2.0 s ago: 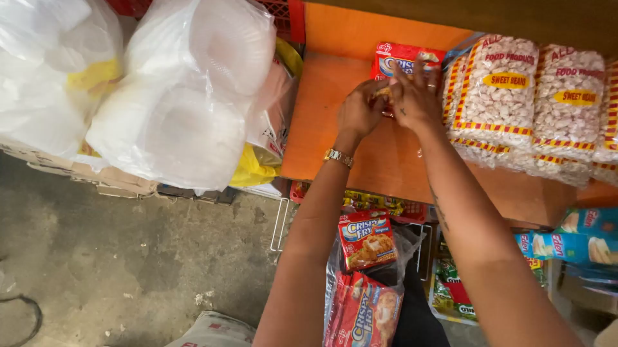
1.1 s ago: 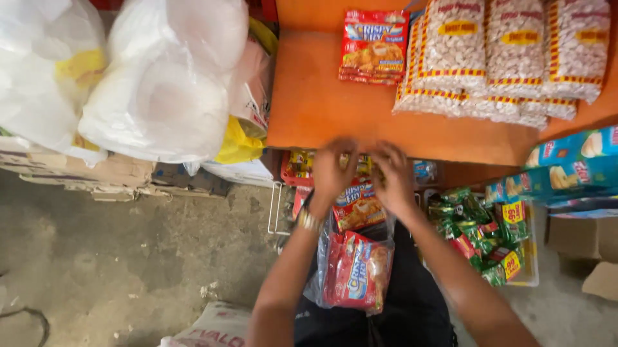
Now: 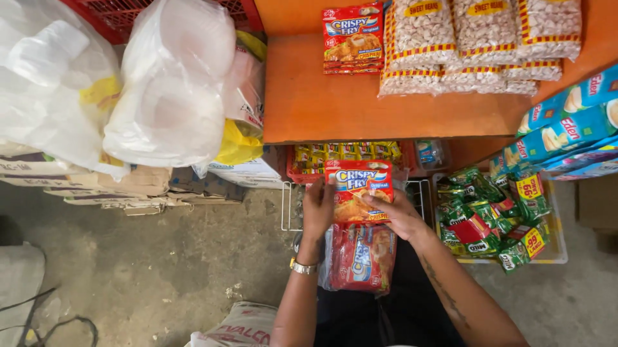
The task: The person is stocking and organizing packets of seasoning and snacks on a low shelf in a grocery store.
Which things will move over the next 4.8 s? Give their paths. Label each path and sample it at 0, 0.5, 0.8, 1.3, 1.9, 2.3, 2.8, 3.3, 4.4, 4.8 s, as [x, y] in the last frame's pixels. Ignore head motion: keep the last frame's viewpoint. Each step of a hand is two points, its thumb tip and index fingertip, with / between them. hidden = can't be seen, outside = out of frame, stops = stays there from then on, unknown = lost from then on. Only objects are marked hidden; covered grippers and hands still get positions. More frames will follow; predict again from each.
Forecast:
red Crispy Fry packet: [359, 191] [360, 189] [353, 191] [347, 165] [346, 30] [347, 29] [341, 37] hidden [354, 45] [354, 45]
clear plastic bag: [357, 241] [357, 241] [357, 241] [357, 241] [357, 241] [357, 241] [357, 241] [356, 225] [391, 203] [375, 224]
bundle of red Crispy Fry packets: [361, 255] [361, 255] [361, 255] [361, 255] [361, 255] [361, 255] [361, 255] [357, 252] [395, 222] [409, 217]
left hand: [333, 180]/[332, 194] [348, 206]/[353, 210] [343, 200]/[352, 208] [338, 179]/[334, 148] [336, 58]/[331, 30] [345, 61]/[331, 37] [330, 90]/[311, 66] [333, 208]/[327, 203] [360, 256]/[350, 262] [342, 280]/[332, 288]
right hand: [372, 196]/[365, 191] [377, 191]/[384, 164] [375, 196]/[368, 183] [366, 182]/[361, 148] [368, 59]/[368, 10] [340, 55]/[339, 23] [326, 53]/[331, 33] [346, 222]/[342, 217] [415, 186]/[404, 190] [420, 175]/[408, 183]

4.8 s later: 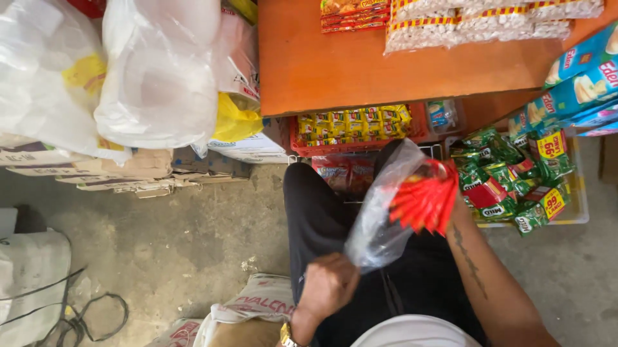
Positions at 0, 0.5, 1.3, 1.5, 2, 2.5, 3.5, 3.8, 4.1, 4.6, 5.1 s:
clear plastic bag: [388, 207] [254, 168] [254, 202] stops
bundle of red Crispy Fry packets: [425, 198] [397, 261] [366, 252] [368, 255] [363, 280] [368, 305] [361, 310] [357, 330] [388, 285] [373, 198] [373, 204]
left hand: [355, 272]/[345, 281] [211, 217]/[211, 221] [357, 249]/[323, 220] [355, 249]/[322, 223] [342, 262]/[327, 251] [341, 285]/[332, 279] [333, 297]/[326, 292] [324, 316]/[317, 311] [355, 265]/[348, 259] [359, 195]/[338, 176] [360, 216]/[345, 196]
right hand: [436, 152]/[424, 161] [384, 205]/[385, 218] [383, 210]/[374, 223] [383, 214]/[375, 225] [379, 251]/[377, 251] [391, 272]/[387, 274] [383, 275]/[383, 281] [373, 296]/[370, 297] [405, 238]/[407, 247] [376, 215]/[397, 165] [381, 217]/[390, 186]

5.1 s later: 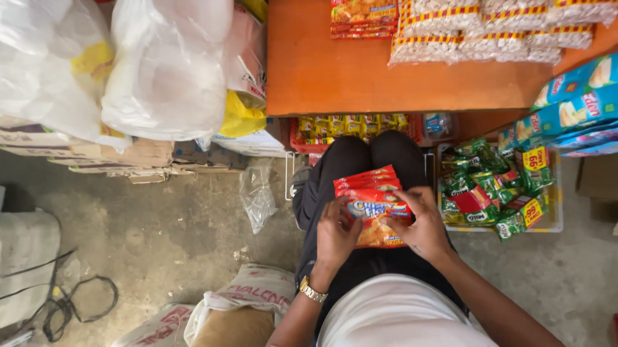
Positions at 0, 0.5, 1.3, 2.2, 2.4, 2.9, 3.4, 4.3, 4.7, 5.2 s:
red Crispy Fry packet: [375, 218] [383, 178] [369, 178] outside outside outside outside stops
red Crispy Fry packet: hidden hidden hidden hidden hidden hidden hidden [380, 210] [372, 179] [373, 183]
left hand: [363, 219]/[349, 198] [378, 194]/[374, 188] [358, 186]/[352, 162] [340, 39]/outside [358, 17]/outside [351, 8]/[352, 6] [350, 66]/[346, 24] [363, 206]/[356, 185] [354, 194]/[354, 190] [349, 201]/[344, 162]
right hand: [383, 220]/[395, 191] [403, 161]/[400, 151] [391, 177]/[382, 163] [398, 21]/outside [392, 8]/outside outside [365, 67]/[354, 39] [394, 193]/[397, 188] [399, 171]/[406, 145] [391, 187]/[381, 163]

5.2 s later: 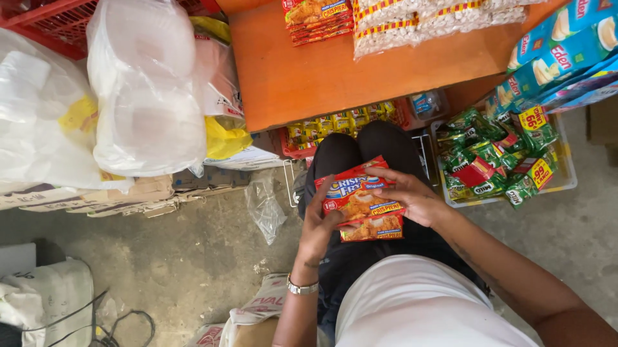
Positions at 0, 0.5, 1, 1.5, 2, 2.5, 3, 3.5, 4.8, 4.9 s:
red Crispy Fry packet: [359, 191] [356, 191] [357, 178] [331, 112] [313, 23] hidden hidden hidden hidden hidden
left hand: [339, 213]/[328, 177] [346, 208]/[332, 178] [344, 205]/[331, 172] [317, 145]/[295, 112] [299, 39]/[294, 16] [317, 37]/[305, 27] [303, 55]/[298, 45] [325, 184]/[320, 171] [340, 301]/[337, 292] [351, 334]/[348, 319]
right hand: [376, 192]/[364, 170] [378, 201]/[365, 170] [378, 181]/[375, 146] [367, 131]/[356, 102] [346, 15]/outside [302, 28]/[310, 6] [302, 27]/[316, 24] [349, 165]/[349, 156] [433, 267]/[424, 260] [448, 303]/[432, 285]

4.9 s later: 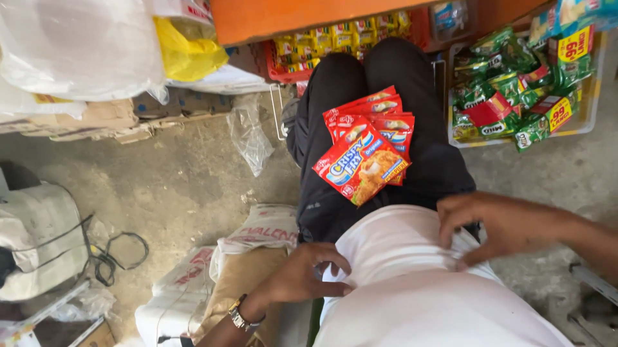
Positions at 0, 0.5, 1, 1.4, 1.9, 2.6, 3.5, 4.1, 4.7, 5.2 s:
red Crispy Fry packet: [359, 162] [359, 162] [359, 162] [359, 162] [359, 162] [359, 162] [368, 108] [367, 84] [360, 85] outside
left hand: [349, 291]/[346, 277] [355, 288]/[351, 272] [326, 214]/[319, 212] [328, 232]/[325, 227] [312, 174]/[305, 159] [265, 144]/[321, 131] [336, 151]/[318, 123] [345, 120]/[348, 104] [336, 112]/[332, 86] [308, 4]/outside
right hand: [459, 266]/[442, 245] [455, 280]/[443, 263] [440, 192]/[443, 184] [429, 222]/[426, 217] [416, 146]/[416, 141] [422, 128]/[408, 128] [392, 122]/[405, 92] [394, 95]/[426, 41] [388, 104]/[379, 66] outside

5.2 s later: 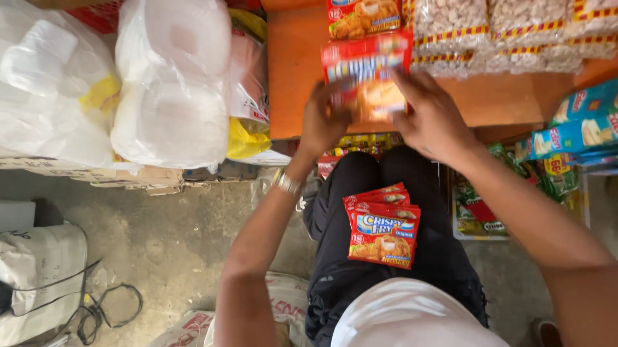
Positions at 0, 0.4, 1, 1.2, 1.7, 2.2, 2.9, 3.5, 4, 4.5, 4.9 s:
red Crispy Fry packet: [367, 77] [364, 33] [365, 17] [365, 10] hidden hidden hidden hidden hidden hidden hidden
red Crispy Fry packet: [383, 236] [383, 236] [383, 236] [383, 236] [378, 223] [379, 222] [385, 210] [380, 196] [370, 192] [361, 17] [363, 19]
left hand: [349, 115]/[350, 81] [347, 27]/[346, 14] [339, 38]/[340, 31] [347, 92]/[347, 75] [347, 224]/[338, 223] [359, 228]/[365, 224] [358, 208]/[379, 210] [370, 226]/[345, 185] [353, 207]/[352, 179] [333, 53]/[332, 25] [338, 19]/[332, 7]
right hand: [395, 114]/[394, 67] [386, 7]/outside [366, 51]/[368, 44] [351, 43]/[344, 25] [394, 229]/[397, 198] [395, 218]/[404, 185] [403, 219]/[413, 179] [410, 221]/[409, 183] [402, 206]/[394, 180] [393, 44]/outside outside

